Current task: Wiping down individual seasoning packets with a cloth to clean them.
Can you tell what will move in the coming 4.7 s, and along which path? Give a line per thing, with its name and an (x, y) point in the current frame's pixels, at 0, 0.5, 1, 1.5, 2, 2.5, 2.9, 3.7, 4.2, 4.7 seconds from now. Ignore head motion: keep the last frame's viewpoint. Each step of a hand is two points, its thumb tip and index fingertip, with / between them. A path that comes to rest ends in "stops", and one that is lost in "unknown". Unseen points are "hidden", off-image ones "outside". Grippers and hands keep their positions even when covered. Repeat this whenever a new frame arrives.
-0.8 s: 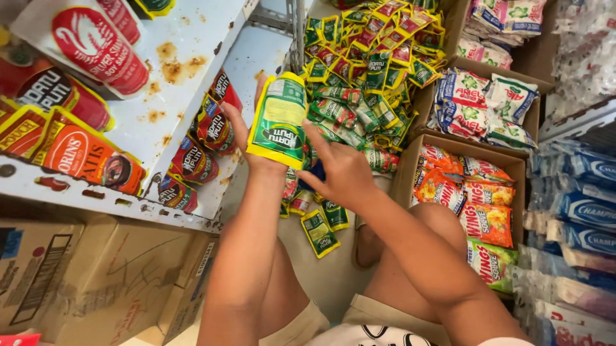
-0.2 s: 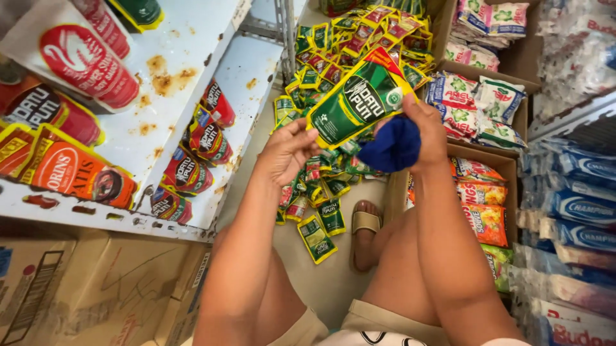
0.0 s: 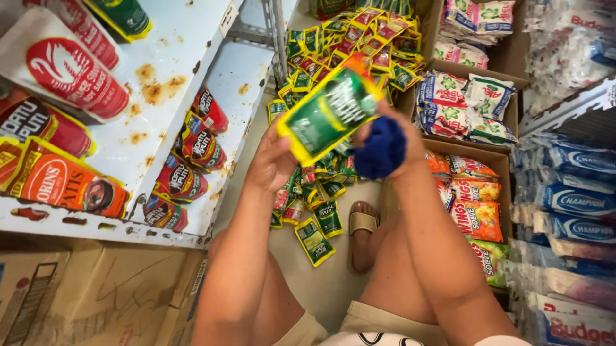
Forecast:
green and yellow Datu Puti pouch: (330, 109) (297, 121) (308, 141) (321, 145) (322, 124) (310, 137) (333, 154) (335, 149) (291, 121) (307, 131)
dark blue cloth: (380, 148) (362, 127) (327, 121) (339, 119) (303, 147) (315, 137) (352, 114) (353, 115) (280, 205) (372, 118)
left hand: (287, 137)/(292, 118) (279, 135)/(278, 114) (310, 141)/(313, 135) (297, 132)/(315, 115) (269, 130)/(303, 114) (262, 126)/(305, 111) (285, 132)/(330, 120) (282, 132)/(331, 114) (229, 127)/(280, 110) (232, 129)/(297, 111)
right hand: (387, 100)/(373, 135) (391, 94)/(377, 103) (312, 142)/(313, 115) (332, 131)/(334, 104) (295, 168)/(292, 142) (308, 155)/(308, 128) (341, 123)/(345, 102) (344, 119)/(344, 107) (280, 208)/(274, 195) (389, 108)/(379, 93)

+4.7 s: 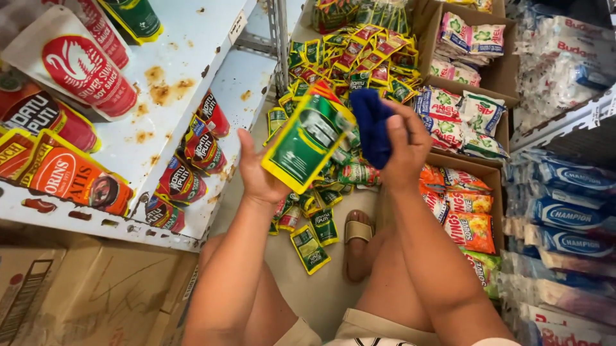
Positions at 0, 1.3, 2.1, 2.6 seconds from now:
green and yellow Datu Puti pouch: (308, 137) (273, 126) (269, 152) (272, 157)
dark blue cloth: (372, 127) (313, 197) (312, 166) (291, 173)
left hand: (236, 133)/(299, 118) (232, 132)/(252, 104) (262, 132)/(244, 136) (280, 149)/(247, 143)
right hand: (388, 118)/(379, 104) (302, 189)/(301, 172) (301, 174)/(310, 155) (297, 184)/(289, 170)

